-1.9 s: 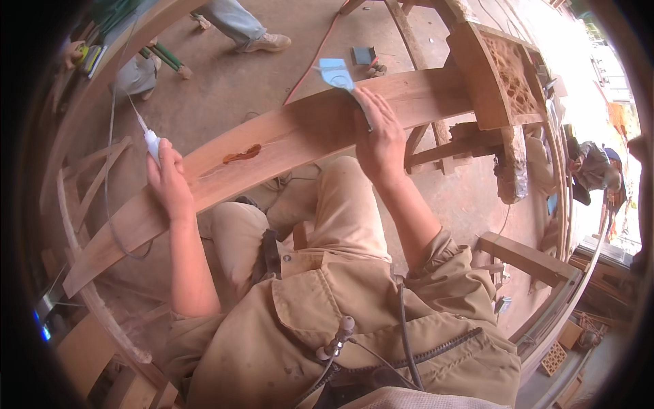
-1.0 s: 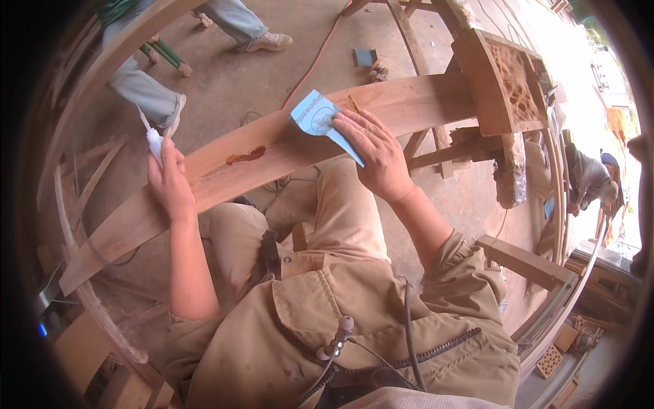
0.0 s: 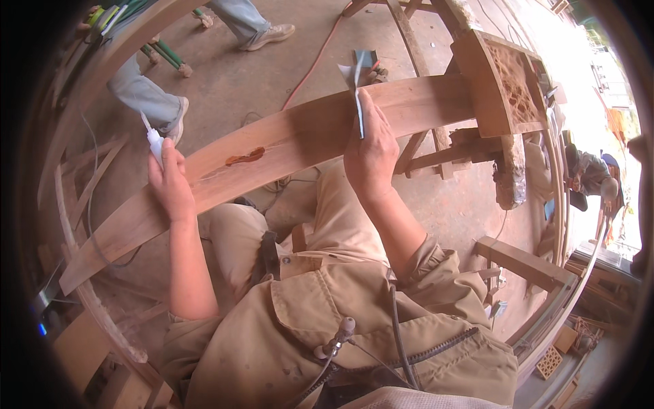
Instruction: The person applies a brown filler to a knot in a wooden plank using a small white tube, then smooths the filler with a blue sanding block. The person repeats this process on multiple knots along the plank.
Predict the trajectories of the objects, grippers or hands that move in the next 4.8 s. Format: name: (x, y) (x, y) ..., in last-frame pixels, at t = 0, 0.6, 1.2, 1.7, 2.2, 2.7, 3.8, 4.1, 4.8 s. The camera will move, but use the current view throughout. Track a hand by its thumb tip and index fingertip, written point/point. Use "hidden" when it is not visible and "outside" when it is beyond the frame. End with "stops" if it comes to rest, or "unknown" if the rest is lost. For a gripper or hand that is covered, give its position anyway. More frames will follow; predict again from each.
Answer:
folded blue sandpaper sheet: (357, 90) (337, 107) (334, 99) (330, 96) (330, 111) (333, 105) (418, 87) (308, 113) (376, 89)
right hand: (363, 130)/(364, 89) (359, 139)/(347, 108) (359, 132)/(345, 103) (344, 128)/(339, 97) (344, 142)/(340, 109) (349, 131)/(341, 102) (415, 105)/(419, 86) (317, 149)/(309, 111) (376, 120)/(375, 87)

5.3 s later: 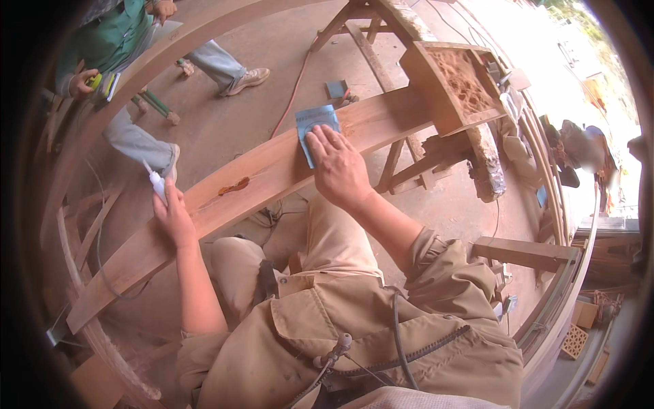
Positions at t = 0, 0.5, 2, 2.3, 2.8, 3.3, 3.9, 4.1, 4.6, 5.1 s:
small white glue bottle: (157, 185) (161, 180) (170, 170) (241, 157) (291, 165) (326, 145) (323, 142) (318, 143) (310, 148) (324, 140)
folded blue sandpaper sheet: (318, 130) (318, 126) (374, 119) (317, 152) (375, 163) (399, 176) stops
left hand: (166, 180)/(172, 185) (168, 173)/(174, 176) (176, 174)/(180, 168) (243, 166)/(248, 159) (301, 166)/(293, 174) (341, 146)/(323, 153) (339, 143)/(317, 151) (334, 144)/(314, 151) (325, 148)/(306, 156) (335, 143)/(317, 146)
right hand: (320, 158)/(313, 133) (320, 152)/(310, 124) (382, 146)/(380, 120) (336, 181)/(327, 149) (380, 190)/(382, 168) (395, 199)/(398, 186) stops

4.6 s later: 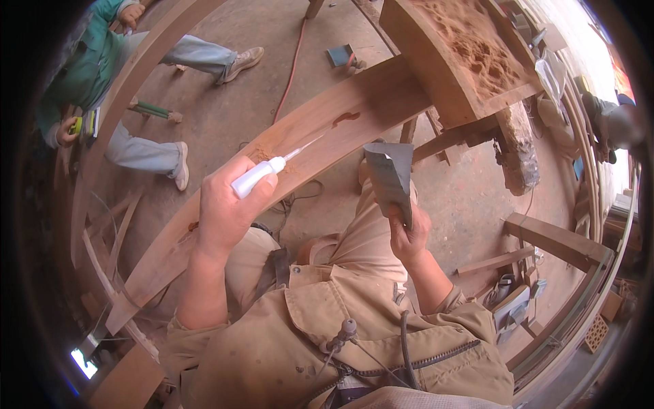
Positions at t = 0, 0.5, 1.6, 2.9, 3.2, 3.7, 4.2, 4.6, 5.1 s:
small white glue bottle: (256, 177) (270, 165) (243, 184) (154, 211) (154, 210) (156, 205) stops
folded blue sandpaper sheet: (391, 177) (392, 176) (401, 176) (321, 101) (282, 150) (356, 70) (321, 101) (259, 149) (236, 141)
left hand: (272, 176)/(256, 185) (285, 166)/(263, 174) (257, 186)/(239, 188) (152, 218)/(164, 209) (153, 215)/(164, 209) (155, 211)/(166, 206) stops
right hand: (387, 209)/(388, 193) (386, 209)/(389, 192) (394, 206)/(401, 188) (332, 126)/(332, 110) (300, 165)/(303, 154) (371, 86)/(372, 74) (340, 112)/(334, 102) (287, 152)/(288, 143) (263, 153)/(260, 147)

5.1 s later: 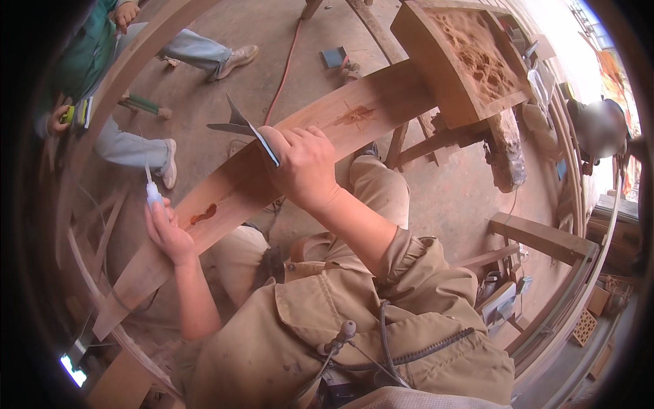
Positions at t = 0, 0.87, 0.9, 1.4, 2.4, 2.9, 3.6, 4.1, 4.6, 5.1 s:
folded blue sandpaper sheet: (249, 131) (402, 71) (407, 73) (359, 80) (328, 110) (362, 87) (366, 82) (283, 159) (295, 147) (295, 147)
right hand: (276, 144)/(273, 137) (395, 99)/(401, 92) (398, 101)/(403, 93) (377, 103)/(372, 90) (347, 126)/(349, 119) (368, 114)/(371, 111) (386, 102)/(388, 95) (336, 174)/(315, 145) (467, 59)/(470, 57) (371, 125)/(375, 103)

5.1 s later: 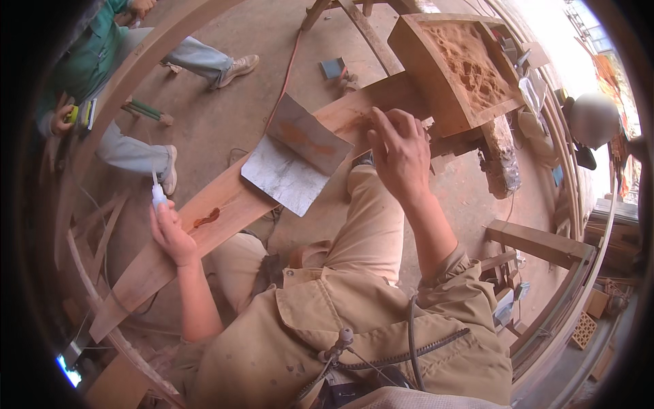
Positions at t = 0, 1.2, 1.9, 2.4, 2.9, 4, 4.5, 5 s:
small white glue bottle: (158, 197) (161, 198) (180, 189) (167, 193) (161, 193) stops
folded blue sandpaper sheet: (296, 155) (291, 155) (275, 178) (372, 121) (351, 129) (340, 141) (365, 125) (347, 134)
left hand: (157, 203)/(169, 203) (162, 203)/(173, 204) (178, 188)/(184, 191) (165, 199)/(176, 199) stops
right hand: (369, 134)/(373, 113) (331, 147)/(355, 104) (287, 206)/(265, 173) (383, 139)/(380, 115) (350, 148)/(351, 128) (343, 159)/(341, 139) (367, 143)/(364, 125) (351, 154)/(343, 135)

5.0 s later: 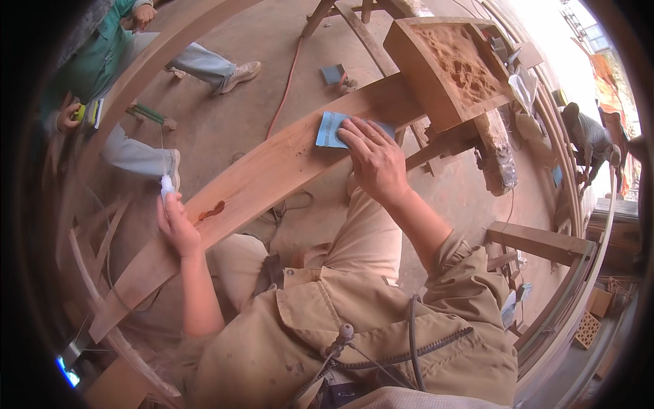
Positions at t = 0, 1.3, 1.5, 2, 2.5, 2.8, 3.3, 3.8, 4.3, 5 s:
folded blue sandpaper sheet: (344, 132) (294, 176) (320, 148) (340, 121) (326, 133) (300, 171) (362, 85) (308, 164) (365, 96) (354, 112)
right hand: (348, 150)/(340, 132) (304, 193)/(294, 168) (325, 170)/(317, 149) (350, 134)/(342, 121) (337, 148)/(326, 133) (309, 190)/(298, 168) (370, 105)/(364, 94) (323, 177)/(310, 160) (372, 117)/(368, 104) (367, 127)/(362, 111)

